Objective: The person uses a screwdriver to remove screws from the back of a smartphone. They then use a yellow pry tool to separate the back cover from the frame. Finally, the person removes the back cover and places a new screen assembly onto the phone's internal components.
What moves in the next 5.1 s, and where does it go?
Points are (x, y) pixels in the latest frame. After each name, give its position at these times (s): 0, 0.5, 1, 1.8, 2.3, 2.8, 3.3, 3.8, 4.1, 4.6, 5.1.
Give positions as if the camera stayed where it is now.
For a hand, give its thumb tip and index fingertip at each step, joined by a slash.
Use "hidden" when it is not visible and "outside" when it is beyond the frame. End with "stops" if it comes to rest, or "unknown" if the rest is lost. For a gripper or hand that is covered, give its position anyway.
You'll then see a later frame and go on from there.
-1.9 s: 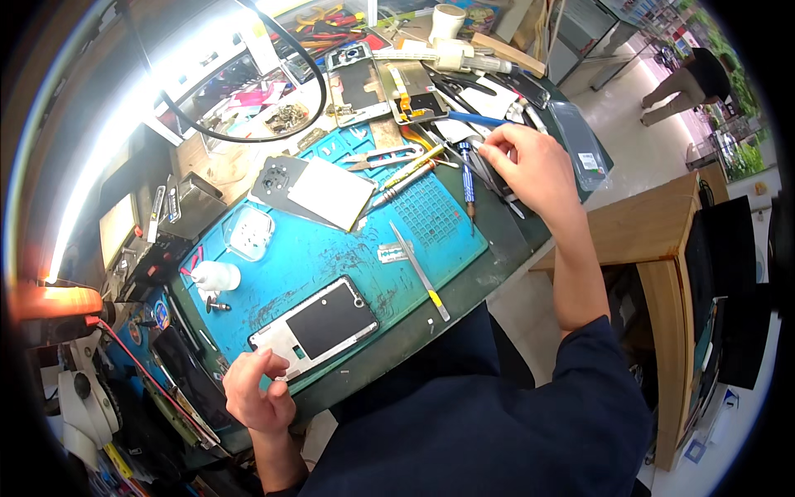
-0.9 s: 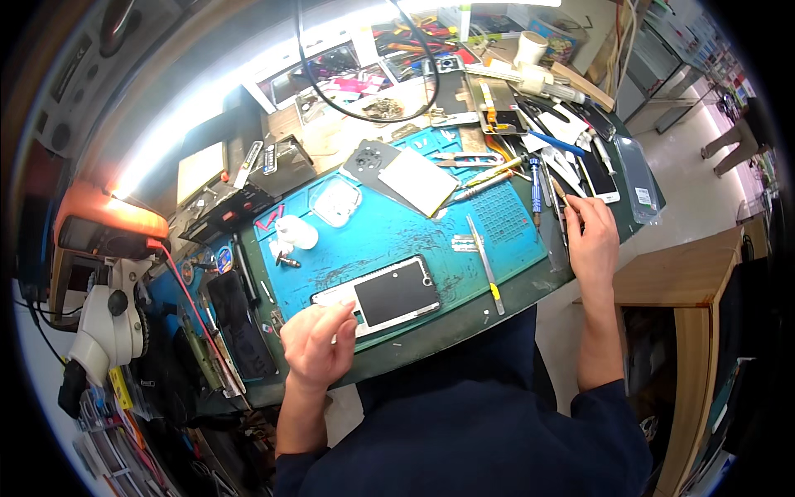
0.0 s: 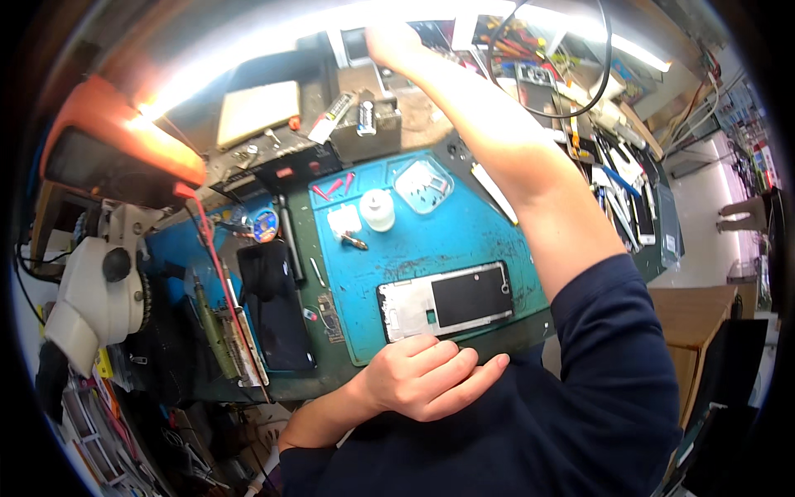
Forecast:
yellow-handled pry tool: hidden (465, 131) (563, 335) (533, 342) stops
left hand: (463, 369)/(495, 355) (466, 332)/(478, 287) (467, 318)/(477, 281) (462, 340)/(478, 294) (461, 338)/(478, 294) unknown
right hand: (372, 41)/(375, 41) (485, 164)/(488, 155) (529, 327)/(538, 305) (517, 332)/(518, 317) (518, 333)/(518, 317) (514, 329)/(517, 313) (516, 331)/(518, 315) (518, 333)/(521, 314) (519, 332)/(518, 314) stops

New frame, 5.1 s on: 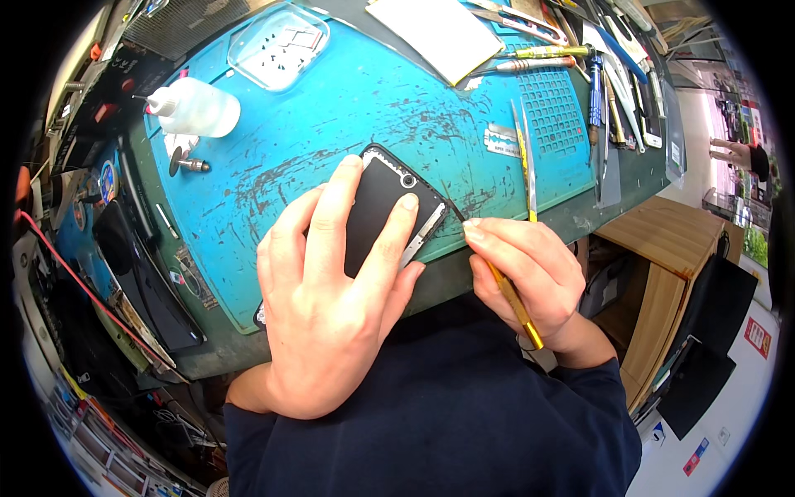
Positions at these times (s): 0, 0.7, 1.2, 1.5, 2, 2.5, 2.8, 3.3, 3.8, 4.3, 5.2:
smartphone frame: (355, 234) (355, 234) (354, 234) (354, 234) (353, 233) (351, 236) (352, 236) (350, 235) hidden hidden (343, 244)
yellow-handled pry tool: (497, 275) (510, 270) (509, 271) (509, 270) (519, 265) (489, 214) (515, 190) (508, 265) (498, 260) (489, 259) (519, 312)
metal tweezers with yellow band: (527, 163) (527, 163) (527, 163) (527, 163) (527, 163) (537, 150) (537, 162) stops
right hand: (473, 249)/(470, 229) (481, 253)/(478, 231) (480, 249)/(476, 229) (478, 248)/(474, 229) (476, 253)/(482, 222) (447, 201)/(452, 185) (471, 170)/(482, 153) (476, 244)/(472, 222) (472, 241)/(467, 225) (465, 238)/(462, 221) (491, 309)/(472, 306)

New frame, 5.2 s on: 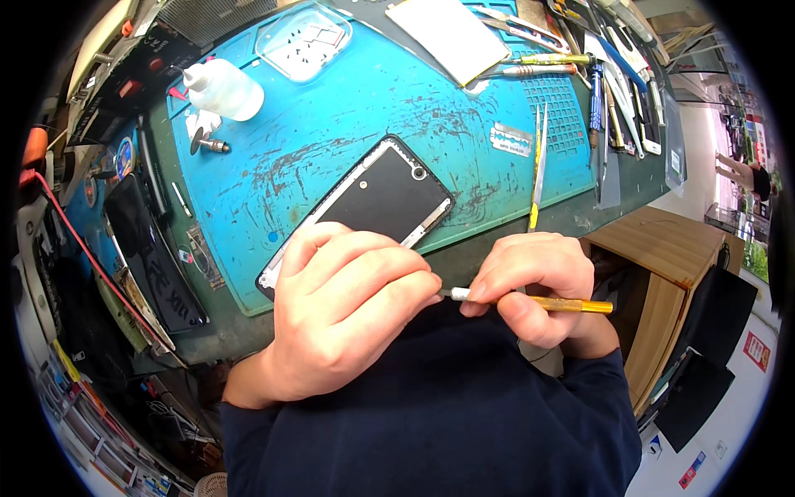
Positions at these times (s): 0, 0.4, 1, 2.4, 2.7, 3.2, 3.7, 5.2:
smartphone frame: (355, 224) (355, 224) (356, 222) (350, 224) (349, 224) (342, 222) (355, 247) (361, 250)
yellow-handled pry tool: (522, 301) (490, 239) (483, 234) (471, 210) (474, 211) (500, 157) (552, 205) (517, 260)
metal tweezers with yellow band: (538, 168) (538, 168) (538, 168) (551, 153) (554, 153) (527, 215) (552, 185) (557, 168)
left hand: (424, 302)/(427, 279) (444, 363)/(443, 339) (397, 281)/(388, 196) (383, 277)/(395, 194) (383, 277)/(394, 194) (373, 278)/(389, 196) (372, 296)/(422, 229) (373, 298)/(430, 234)
right hand: (495, 298)/(476, 293) (458, 226)/(458, 196) (455, 221)/(452, 195) (443, 193)/(440, 170) (445, 194)/(440, 168) (459, 163)/(441, 141) (516, 209)/(503, 192) (490, 240)/(487, 219)

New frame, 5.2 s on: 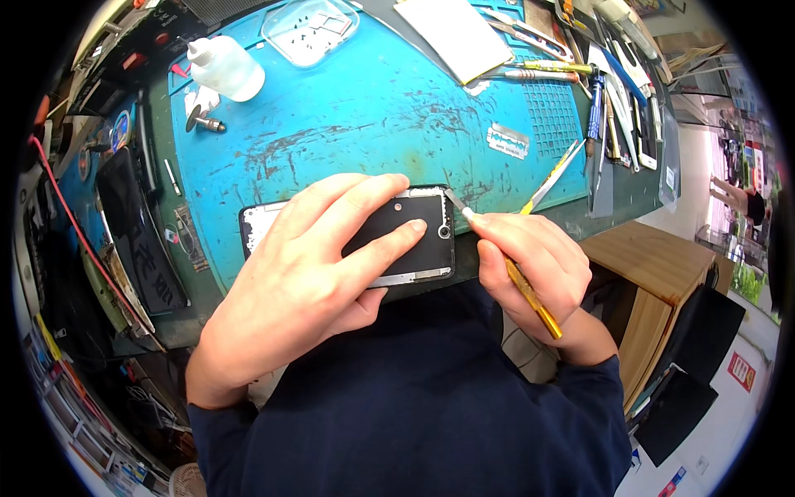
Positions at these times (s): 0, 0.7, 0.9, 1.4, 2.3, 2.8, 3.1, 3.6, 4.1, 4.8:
smartphone frame: (348, 240) (347, 231) (348, 228) (335, 213) (331, 211) stops
yellow-handled pry tool: (506, 261) (527, 205) (482, 191) (551, 242) (510, 259) (507, 258) (509, 261) (503, 258) (502, 251) (486, 240)
left hand: (357, 291)/(419, 229) (348, 283)/(414, 226) (345, 279)/(411, 224) (365, 288)/(401, 227) (379, 279)/(390, 231) stops
right hand: (480, 239)/(477, 217) (472, 211)/(470, 172) (448, 191)/(448, 177) (510, 229)/(500, 198) (478, 243)/(470, 225) (475, 241)/(467, 224) (477, 241)/(468, 227) (476, 239)/(462, 225) (471, 236)/(459, 221) (454, 222)/(438, 204)

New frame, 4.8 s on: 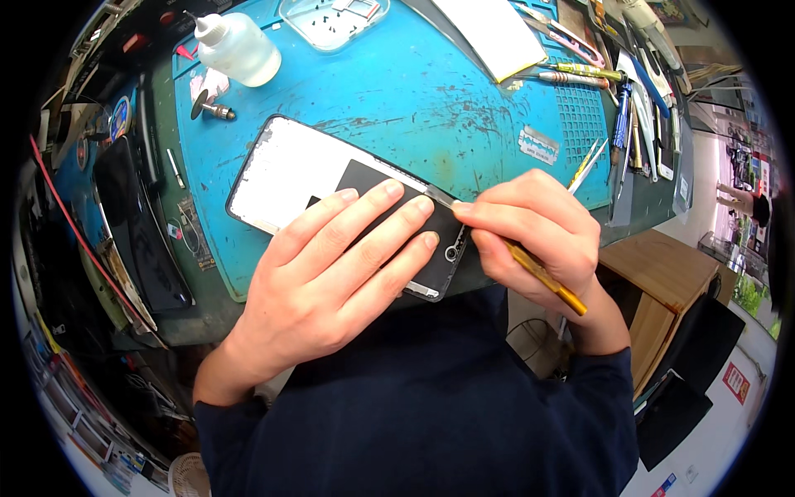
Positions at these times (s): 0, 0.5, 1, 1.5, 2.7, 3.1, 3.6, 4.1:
yellow-handled pry tool: (511, 247) (521, 261) (505, 248) (516, 239) (500, 244) (498, 244) (493, 238) (500, 243)
right hand: (476, 226)/(465, 209) (486, 236)/(479, 220) (472, 231)/(462, 210) (481, 225)/(470, 204) (467, 226)/(458, 205) (464, 227)/(453, 205) (459, 220)/(443, 194) (466, 225)/(454, 200)

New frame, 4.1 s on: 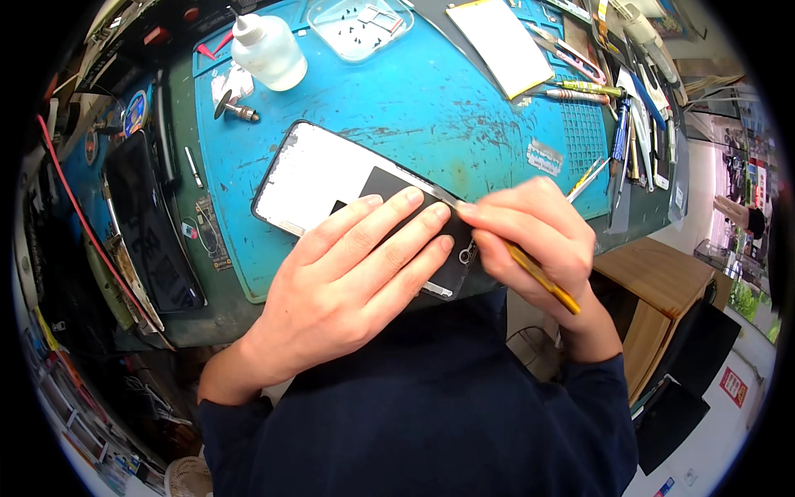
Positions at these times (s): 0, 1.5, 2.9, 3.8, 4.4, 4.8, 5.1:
smartphone frame: (366, 209) (368, 210) (373, 206) (327, 243) (358, 265) stops
yellow-handled pry tool: (509, 248) (464, 208) (415, 165) (419, 146) (484, 204) (488, 198) (493, 205)
left hand: (408, 273)/(438, 236) (410, 273)/(439, 243) (417, 277)/(447, 238) (332, 276)/(345, 223) (346, 310)/(367, 270) stops
right hand: (476, 232)/(468, 208) (431, 193)/(411, 167) (377, 151)/(352, 132) (362, 142)/(353, 127) (442, 190)/(422, 170) (440, 189)/(420, 165) (446, 201)/(433, 170)

